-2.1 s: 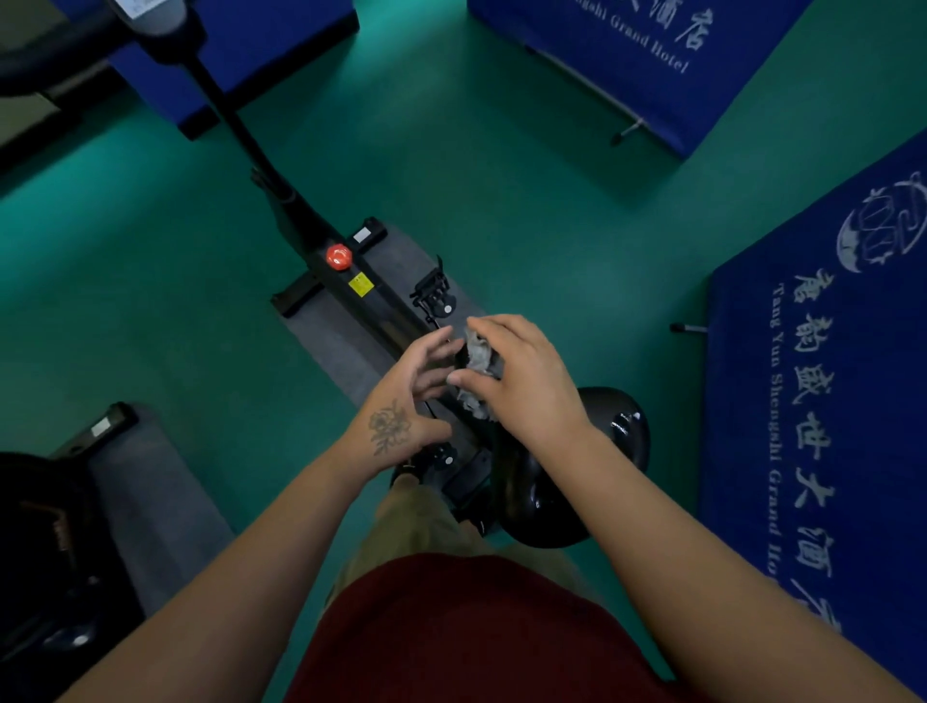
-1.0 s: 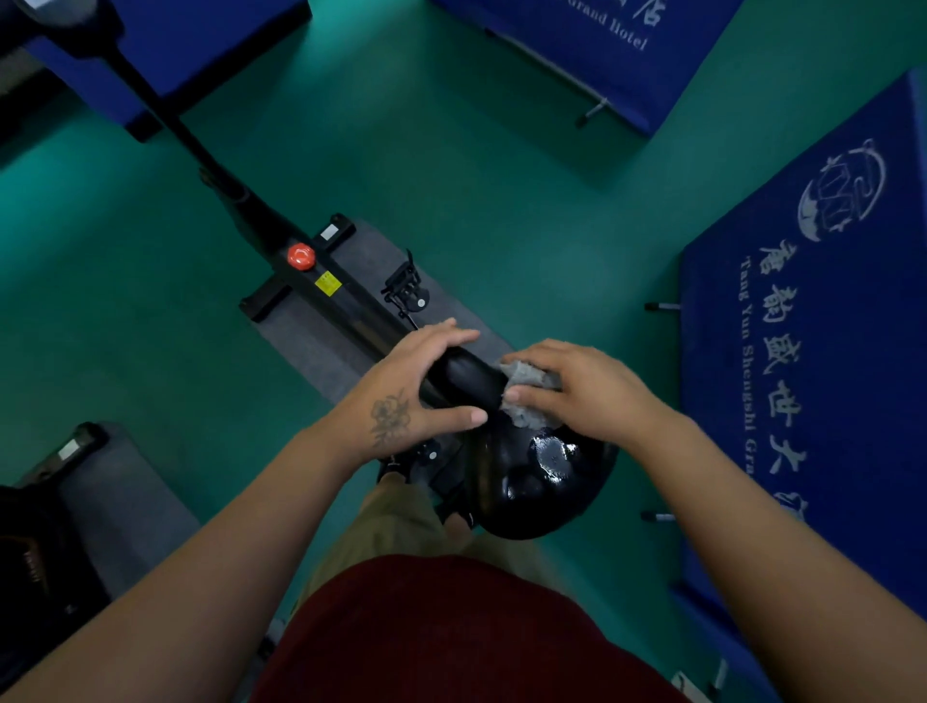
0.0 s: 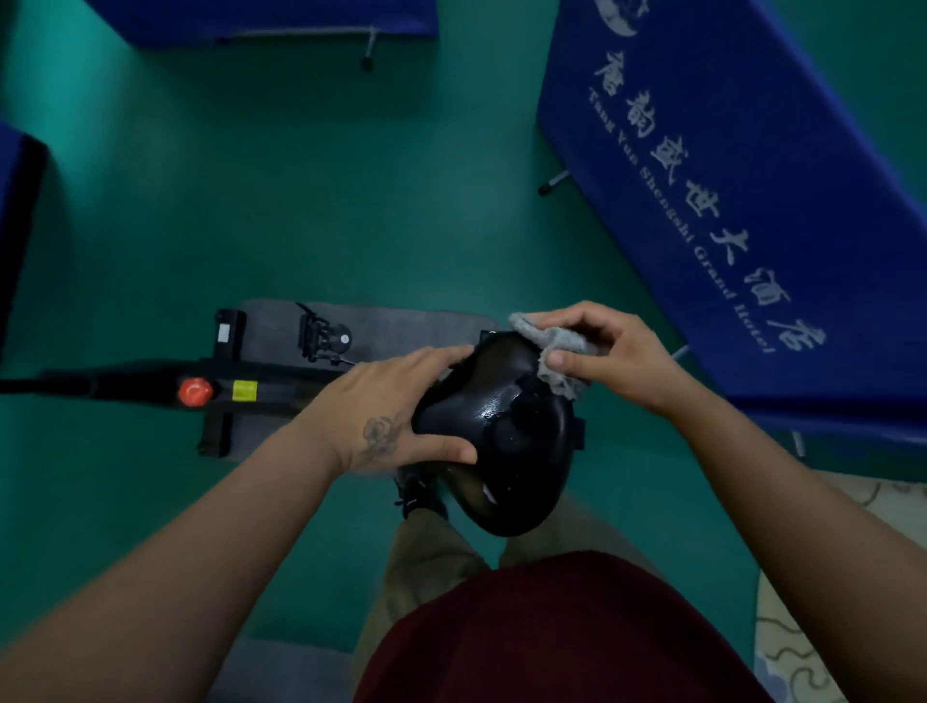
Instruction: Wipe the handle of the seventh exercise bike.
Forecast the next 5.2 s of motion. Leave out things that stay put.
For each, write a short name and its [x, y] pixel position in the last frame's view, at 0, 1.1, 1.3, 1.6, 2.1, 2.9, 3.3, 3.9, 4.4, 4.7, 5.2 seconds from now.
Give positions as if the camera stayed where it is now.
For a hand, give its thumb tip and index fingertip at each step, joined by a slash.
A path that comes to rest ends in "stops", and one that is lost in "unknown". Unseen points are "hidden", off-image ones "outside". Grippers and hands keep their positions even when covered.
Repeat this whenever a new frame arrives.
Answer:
small gray towel: [559, 352] [571, 385] [581, 404] [566, 370] [579, 391] [581, 464] [573, 502] [532, 542] [503, 517] [470, 472] [457, 461]
left hand: [479, 452]/[472, 346] [471, 458]/[477, 352] [473, 452]/[477, 352] [474, 452]/[476, 357] [475, 442]/[476, 355] [469, 460]/[475, 357] [468, 463]/[473, 357] [461, 469]/[476, 361] [394, 514]/[458, 379] stops
right hand: [550, 361]/[544, 331] [561, 383]/[568, 358] [568, 400]/[577, 374] [561, 369]/[561, 348] [567, 384]/[574, 360] [568, 458]/[585, 440] [558, 489]/[585, 481] [508, 538]/[535, 557] [504, 528]/[511, 521] [441, 486]/[473, 470] [447, 472]/[458, 448]

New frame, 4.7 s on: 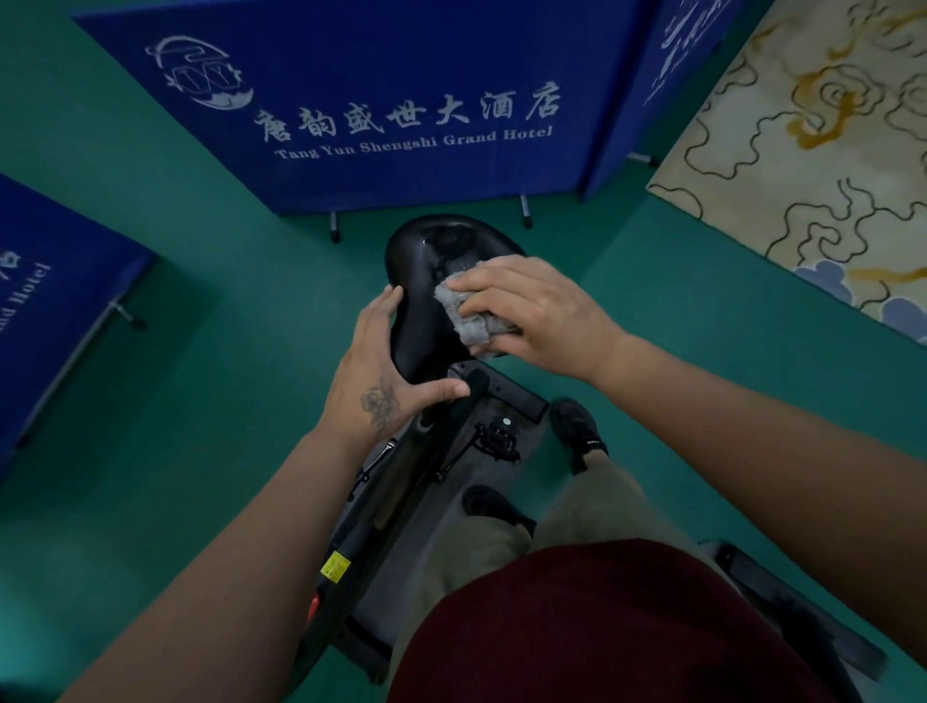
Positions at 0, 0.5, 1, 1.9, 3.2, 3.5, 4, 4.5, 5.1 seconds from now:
small gray towel: [469, 309] [456, 315] [515, 294] [470, 240] [455, 253] [441, 250] [383, 301] [509, 305] [396, 248]
left hand: [472, 380]/[397, 289] [470, 382]/[397, 287] [467, 377]/[397, 288] [465, 368]/[395, 286] [448, 359]/[373, 299] [450, 413]/[365, 353] [455, 425]/[364, 362] [446, 435]/[357, 369] [438, 416]/[353, 374]
right hand: [469, 339]/[470, 307] [461, 330]/[446, 308] [508, 309]/[505, 273] [450, 253]/[449, 209] [453, 248]/[434, 231] [443, 262]/[423, 217] [374, 341]/[363, 332] [523, 335]/[504, 293] [393, 281]/[373, 271]

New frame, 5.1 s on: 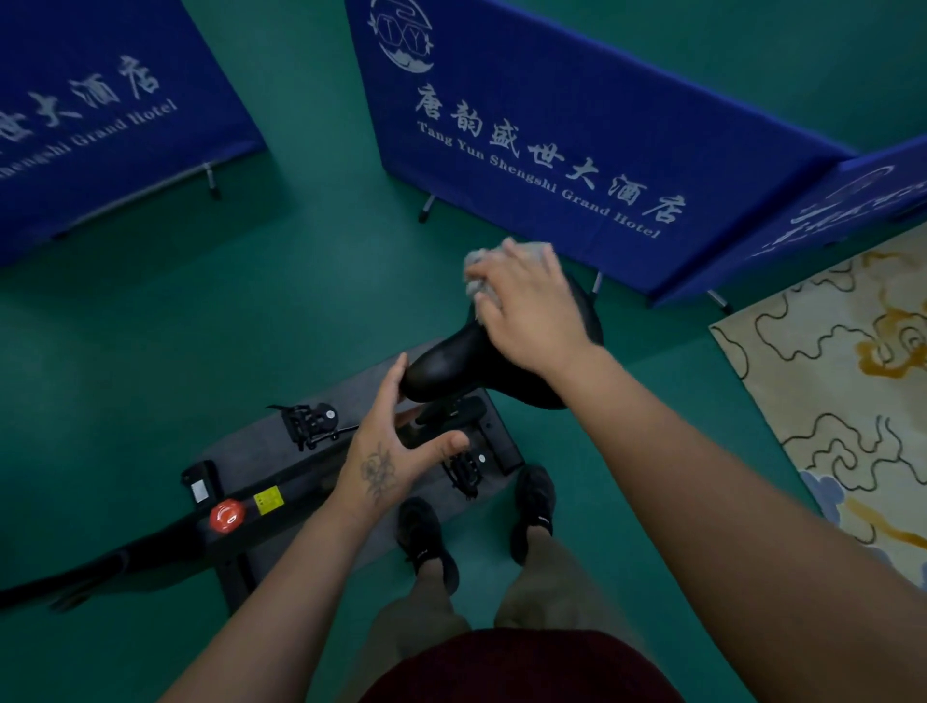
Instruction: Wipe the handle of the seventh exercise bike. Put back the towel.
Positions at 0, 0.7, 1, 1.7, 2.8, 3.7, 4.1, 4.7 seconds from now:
small gray towel: [501, 270] [443, 347] [447, 322] [437, 329] outside hidden hidden hidden
left hand: [467, 429]/[405, 351] [404, 347]/[399, 322] [406, 307]/[396, 311] [402, 294]/[327, 240] outside unknown
right hand: [484, 295]/[469, 277] [460, 335]/[430, 311] [465, 300]/[451, 265] [439, 296]/[473, 284] outside unknown

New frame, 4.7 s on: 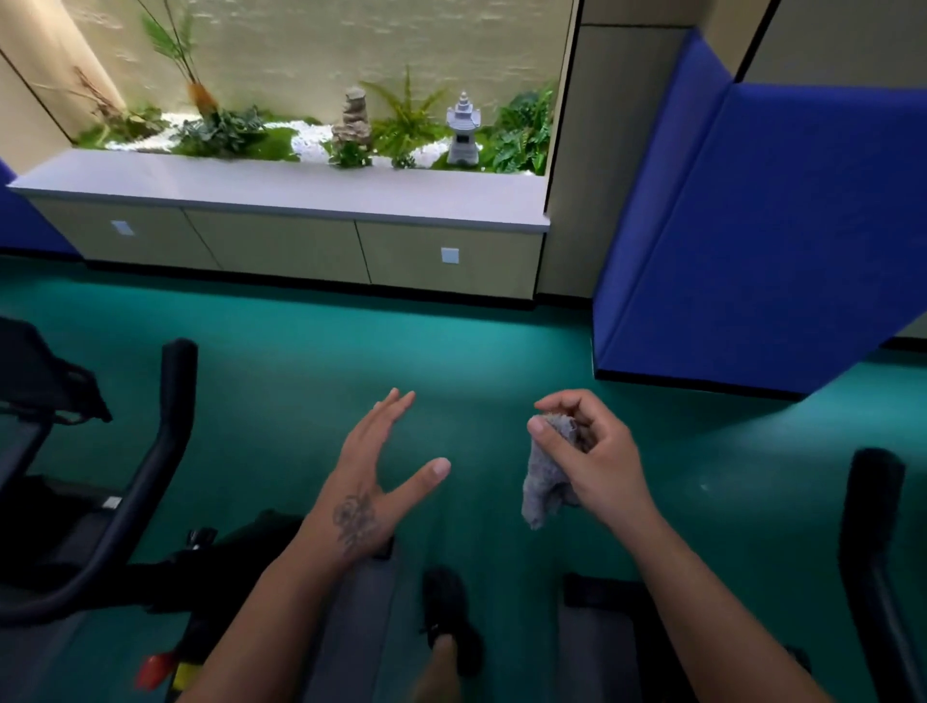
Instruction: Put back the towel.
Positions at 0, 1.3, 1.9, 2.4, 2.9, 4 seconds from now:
small gray towel: [549, 468] [541, 152] [497, 114] [484, 112] [479, 125] [483, 204]
left hand: [440, 470]/[415, 397] [481, 137]/[461, 129] [458, 99]/[447, 104] [471, 107]/[461, 114] [480, 125]/[483, 135] [475, 200]/[470, 199]
right hand: [533, 426]/[540, 420] [534, 140]/[535, 135] [499, 105]/[498, 102] [485, 106]/[485, 105] [483, 106]/[483, 112] [490, 204]/[497, 198]

